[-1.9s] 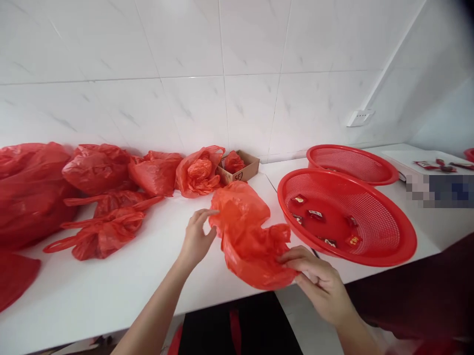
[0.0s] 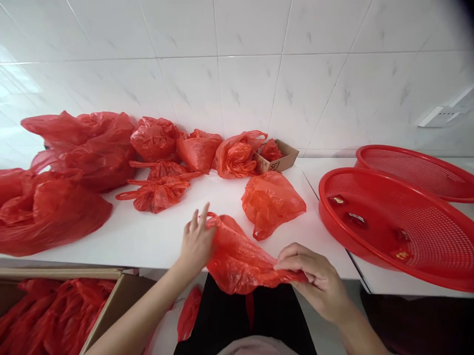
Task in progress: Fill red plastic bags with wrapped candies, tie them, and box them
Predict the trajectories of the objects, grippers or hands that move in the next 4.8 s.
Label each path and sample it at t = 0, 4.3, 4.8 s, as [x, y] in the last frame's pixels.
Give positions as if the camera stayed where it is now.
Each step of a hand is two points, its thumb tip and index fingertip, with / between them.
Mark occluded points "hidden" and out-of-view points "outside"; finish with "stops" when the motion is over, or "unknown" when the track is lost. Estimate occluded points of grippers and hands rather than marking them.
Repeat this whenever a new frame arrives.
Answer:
red plastic bag: [241, 261] [277, 238] [277, 239]
dark red wrapped candy: [356, 219] [276, 233] [276, 233]
red and white wrapped candy: [404, 235] [250, 244] [250, 243]
left hand: [213, 237]/[217, 232] [260, 252]/[241, 223] unknown
right hand: [282, 275]/[271, 275] [319, 199]/[316, 193] unknown

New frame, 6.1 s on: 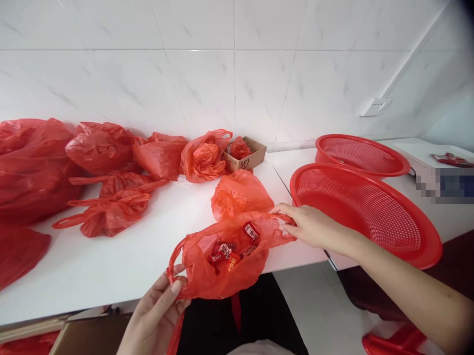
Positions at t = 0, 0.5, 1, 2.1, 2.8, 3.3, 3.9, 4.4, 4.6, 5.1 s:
red plastic bag: [224, 256] [186, 271] [150, 318] [165, 294] [181, 255] [189, 249] [190, 247] [192, 247] [190, 250] [185, 253]
left hand: [182, 278]/[182, 268] [77, 200]/[89, 204] [217, 223]/[201, 220] [175, 238]/[199, 215] [150, 247]/[162, 246] [170, 231]/[172, 238] [169, 231]/[177, 233] [167, 250]/[178, 235] [167, 243]/[173, 242] [146, 229]/[153, 220]
right hand: [285, 222]/[275, 213] [268, 148]/[267, 140] [153, 184]/[155, 180] [191, 230]/[198, 240] [198, 248]/[207, 226] [213, 231]/[213, 229] [217, 227]/[218, 226] [219, 230]/[216, 230] [216, 232]/[221, 233] [225, 227]/[228, 232]

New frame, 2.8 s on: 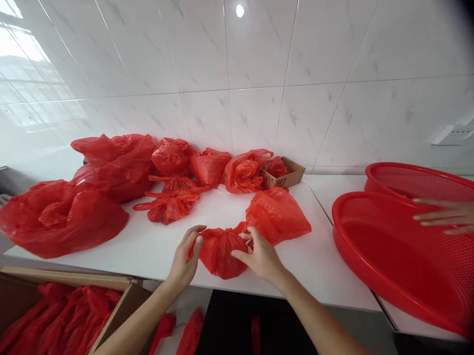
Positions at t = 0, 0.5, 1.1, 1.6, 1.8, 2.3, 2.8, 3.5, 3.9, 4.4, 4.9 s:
red plastic bag: [222, 251] [225, 250] [226, 248] [226, 250] [225, 252] [222, 252] [193, 237] [162, 212] [160, 217] stops
red plastic bag: [278, 215] [278, 215] [278, 215] [278, 215] [278, 215] [278, 215] [278, 215] [281, 203] [275, 199] [292, 217] [285, 247]
red plastic colander basket: [424, 184] [424, 184] [424, 184] [424, 184] [424, 184] [424, 184] [424, 184] [424, 184] [424, 184] [424, 184] [468, 266]
left hand: [201, 237]/[207, 240] [210, 230]/[211, 237] [210, 230]/[215, 234] [204, 247]/[214, 236] [206, 240]/[210, 241] [196, 223]/[200, 217] [189, 226]/[191, 229] [170, 206]/[169, 199] [207, 221]/[207, 207] [252, 251]/[251, 243] [220, 244]/[204, 223]
right hand: [235, 251]/[243, 232] [246, 239]/[247, 238] [250, 237]/[252, 236] [252, 241]/[249, 240] [249, 242]/[253, 244] [259, 238]/[260, 245] [267, 236]/[265, 234] [269, 235]/[267, 229] [268, 235]/[264, 234] [277, 237]/[270, 225] [385, 278]/[379, 247]

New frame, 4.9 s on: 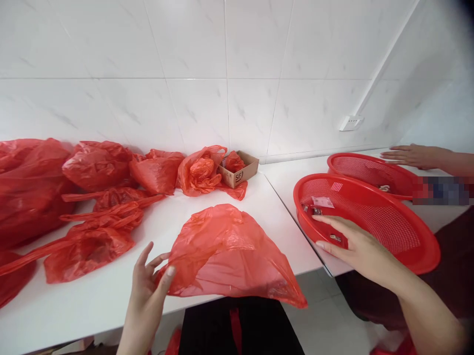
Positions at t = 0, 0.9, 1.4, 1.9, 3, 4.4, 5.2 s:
red plastic bag: [233, 256] [213, 277] [240, 302] [241, 299] [257, 292] [241, 279] [239, 276]
red plastic colander basket: [363, 222] [313, 213] stops
dark wrapped candies: [316, 211] [316, 211] [316, 211] [316, 211] [316, 211] [226, 261] [228, 273]
red and white wrapped candies: [335, 238] [335, 238] [335, 238] [335, 238] [335, 238] [335, 238] [271, 224]
left hand: [175, 264]/[155, 243] [175, 280]/[178, 285] [170, 278]/[154, 307] [165, 291]/[158, 315] [184, 275]/[175, 291] [177, 274]/[174, 272] [174, 285]/[178, 266]
right hand: [321, 245]/[315, 221] [226, 337]/[220, 333] [281, 223]/[274, 196] [268, 213]/[265, 207] [232, 274]/[225, 281] [223, 265]/[217, 264] [273, 236]/[266, 233]

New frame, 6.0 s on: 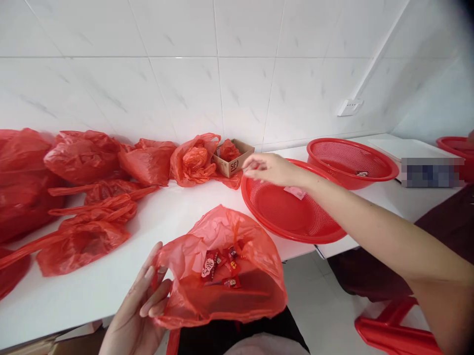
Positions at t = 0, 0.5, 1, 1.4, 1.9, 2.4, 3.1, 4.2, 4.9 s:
red plastic bag: [222, 271] [221, 276] [220, 303] [217, 278] [181, 301] [132, 302] [170, 277] [185, 245] [187, 254]
small pink packet: [295, 192] [281, 198] [203, 270] [218, 286] hidden hidden hidden hidden hidden
red and white wrapped candies: [210, 264] [212, 262] [208, 268] [205, 273] [190, 299] hidden hidden hidden hidden
left hand: [161, 274]/[159, 248] [159, 282]/[150, 255] [171, 299]/[170, 292] [128, 311]/[137, 265] unknown
right hand: [236, 187]/[232, 180] [277, 202]/[279, 197] [220, 297]/[209, 270] [280, 275]/[283, 271] [255, 245]/[255, 253] [251, 153]/[217, 139] [165, 199]/[137, 187] [185, 197]/[176, 198] [214, 210]/[217, 219]

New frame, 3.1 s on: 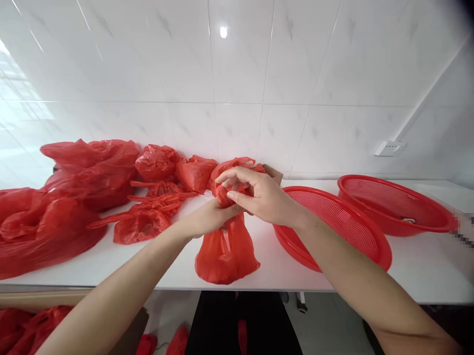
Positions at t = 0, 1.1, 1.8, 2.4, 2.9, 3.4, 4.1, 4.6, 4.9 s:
red plastic bag: [226, 247] [228, 235] [218, 250] [220, 238] [222, 234] [216, 241] [221, 240] [165, 246] [143, 235]
left hand: [247, 205]/[245, 209] [222, 216]/[230, 217] [183, 250]/[189, 253] [203, 230]/[202, 232] [208, 227]/[205, 223] [190, 234]/[189, 236] [216, 228]/[216, 219] [167, 238]/[167, 237] [136, 231]/[144, 217]
right hand: [234, 194]/[222, 184] [235, 199]/[226, 199] [244, 219]/[245, 228] [235, 226]/[237, 228] [237, 222]/[238, 223] [239, 217]/[241, 228] [241, 216]/[245, 227] [243, 215]/[245, 219] [243, 216]/[245, 219]

